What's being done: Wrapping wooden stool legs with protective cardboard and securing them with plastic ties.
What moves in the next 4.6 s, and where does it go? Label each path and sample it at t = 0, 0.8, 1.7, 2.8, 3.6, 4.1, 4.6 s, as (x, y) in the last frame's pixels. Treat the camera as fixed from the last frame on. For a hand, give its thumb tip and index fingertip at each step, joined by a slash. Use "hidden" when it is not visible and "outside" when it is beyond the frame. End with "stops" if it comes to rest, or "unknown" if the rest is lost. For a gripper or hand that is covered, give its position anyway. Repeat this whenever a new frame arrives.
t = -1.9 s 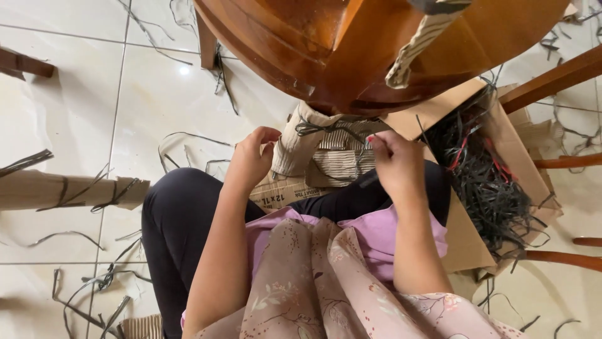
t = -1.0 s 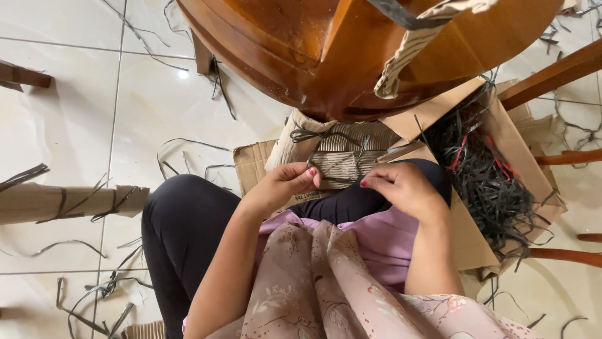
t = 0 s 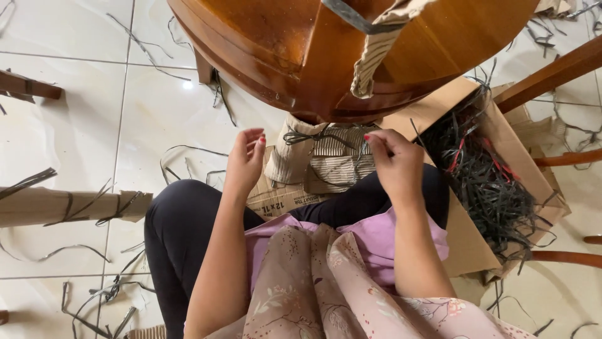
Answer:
black plastic tie: (360, 158) (337, 142) (303, 174) (295, 165) (290, 165) (288, 156) (295, 157)
left hand: (262, 140)/(262, 130) (263, 166)/(270, 164) (306, 166)/(303, 159) (295, 184)/(296, 175) (253, 144)/(266, 154) (270, 147)/(280, 168) (294, 164)/(295, 160)
right hand: (370, 139)/(366, 137) (328, 146)/(327, 149) (309, 184)/(306, 199) (302, 165)/(300, 168) (293, 186)/(302, 191) (300, 153)/(308, 159) (303, 154)/(303, 151)

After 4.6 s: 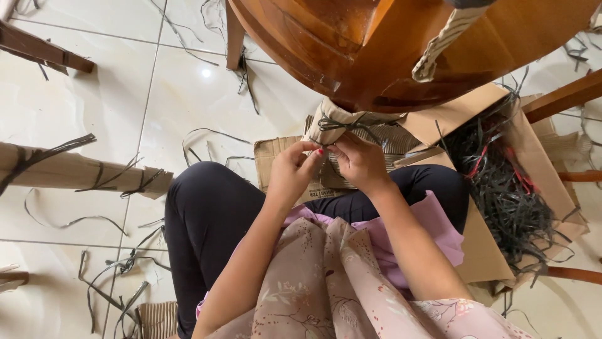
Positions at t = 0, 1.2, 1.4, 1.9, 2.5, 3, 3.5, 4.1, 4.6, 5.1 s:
black plastic tie: (322, 148) (322, 163) (323, 160) (327, 158) (330, 157) (330, 159) (329, 158) (327, 155) (327, 152) (320, 152)
left hand: (320, 154)/(321, 151) (326, 158)/(323, 150) (326, 160)/(323, 151) (325, 168)/(325, 155) (331, 159)/(333, 158) (329, 162)/(328, 158) (329, 164)/(323, 156) (321, 158)/(323, 157) (306, 150)/(313, 147) (302, 201)/(298, 190)
right hand: (330, 146)/(330, 143) (329, 180)/(326, 183) (340, 159)/(343, 153) (331, 160)/(334, 154) (339, 160)/(336, 157) (338, 156)/(336, 157) (335, 158)/(332, 158) (333, 160)/(330, 161) (353, 151)/(347, 152) (335, 173)/(341, 170)

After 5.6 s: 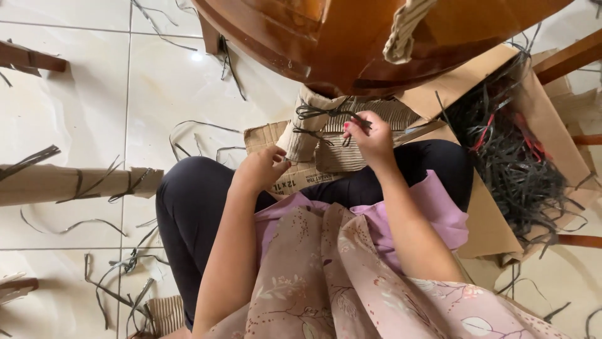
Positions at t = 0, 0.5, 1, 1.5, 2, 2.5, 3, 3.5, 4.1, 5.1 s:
black plastic tie: (354, 128) (332, 122) (297, 131) (317, 156) (313, 163) (307, 164) (309, 155) (299, 148) (296, 143) (299, 128)
left hand: (286, 167)/(283, 158) (279, 105)/(290, 98) (276, 131)/(281, 130) (307, 167)/(307, 173) (306, 174)/(303, 170) (294, 175)/(299, 173) (298, 156)/(299, 160) (298, 162)/(297, 167) (283, 153)/(285, 149) (276, 120)/(281, 125)
right hand: (345, 125)/(348, 121) (333, 110)/(332, 112) (326, 129)/(327, 132) (315, 158)/(317, 154) (314, 172)/(318, 167) (302, 170)/(305, 166) (301, 169)/(308, 168) (303, 153)/(309, 150) (302, 149)/(306, 149) (334, 136)/(331, 134)

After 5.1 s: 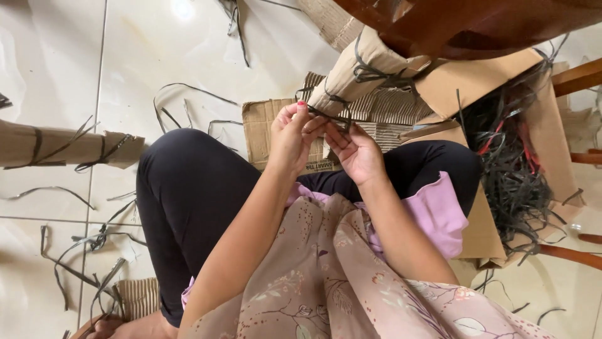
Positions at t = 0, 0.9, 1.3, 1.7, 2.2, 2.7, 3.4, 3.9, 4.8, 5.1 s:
black plastic tie: (320, 113) (331, 93) (333, 96) (333, 97) (339, 96) (344, 102) (350, 107) (341, 111) (343, 106) (341, 104)
left hand: (298, 100)/(302, 107) (303, 89)/(307, 92) (304, 98)/(305, 102) (285, 82)/(291, 87) (317, 94)/(317, 103) (346, 106)/(344, 103) (347, 111)/(341, 103) (347, 113)/(343, 105) (340, 114)/(339, 104) (339, 115)/(339, 105)
right hand: (352, 127)/(351, 125) (330, 128)/(332, 136) (350, 111)/(356, 113) (344, 119)/(350, 121) (348, 98)/(351, 100) (356, 122)/(360, 122) (348, 134)/(352, 131) (353, 110)/(353, 105) (348, 109)/(349, 108) (343, 102)/(348, 100)

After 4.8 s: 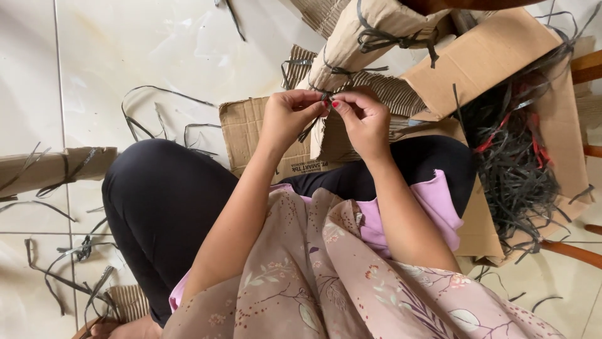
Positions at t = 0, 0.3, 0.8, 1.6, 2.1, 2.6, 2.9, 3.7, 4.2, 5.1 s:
black plastic tie: (325, 100) (322, 97) (324, 92) (328, 94) (327, 95) (333, 92) (334, 92) (334, 89) (178, 92) (178, 92)
left hand: (324, 108)/(322, 96) (322, 109)/(322, 98) (323, 111)/(324, 102) (331, 100)/(324, 96) (318, 97)/(316, 94) (316, 95)/(314, 94) (322, 96)/(324, 98) (309, 87)/(314, 87) (306, 121)/(307, 110) (329, 106)/(307, 72)
right hand: (331, 103)/(332, 101) (325, 95)/(330, 93) (328, 100)/(325, 94) (332, 97)/(331, 95) (334, 102)/(334, 99) (354, 101)/(356, 98) (350, 104)/(351, 102) (348, 94)/(351, 94) (368, 86)/(372, 84) (404, 55)/(405, 48)

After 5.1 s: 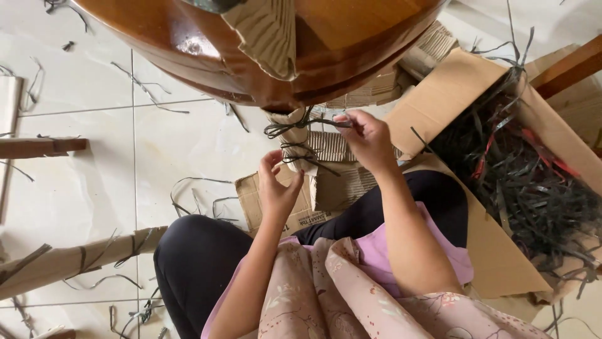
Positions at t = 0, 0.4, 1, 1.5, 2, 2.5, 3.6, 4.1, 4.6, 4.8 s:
round wooden stool: (268, 47) (297, 25) outside (192, 20) (210, 46) (174, 72) (174, 72) (174, 72) (127, 39) (91, 55)
cardboard leg sleeve: (293, 139) (296, 133) (221, 140) (143, 152) (146, 162) (160, 175) (160, 175) (160, 175) hidden hidden
corrugated cardboard strip: (334, 147) (334, 147) (334, 147) (334, 147) (334, 147) (307, 158) (328, 157) (327, 114) (309, 131) (287, 146)
black plastic tie: hidden hidden hidden hidden hidden hidden (339, 182) (334, 128) (315, 143) (295, 163)
left hand: (301, 172)/(279, 153) (312, 153)/(300, 144) (257, 156)/(246, 146) (205, 165)/(197, 155) (220, 186)/(174, 170) (292, 202)/(279, 168) (289, 193)/(262, 157) (348, 117)/(326, 113) (322, 146)/(307, 133) (303, 159)/(294, 138)
right hand: (335, 125)/(336, 121) (292, 159)/(306, 159) (230, 169)/(248, 169) (167, 178)/(193, 183) (206, 187)/(216, 190) (327, 167)/(334, 144) (332, 157)/(336, 143) (329, 112)/(329, 108) (308, 130)/(313, 127) (286, 148)/(294, 145)

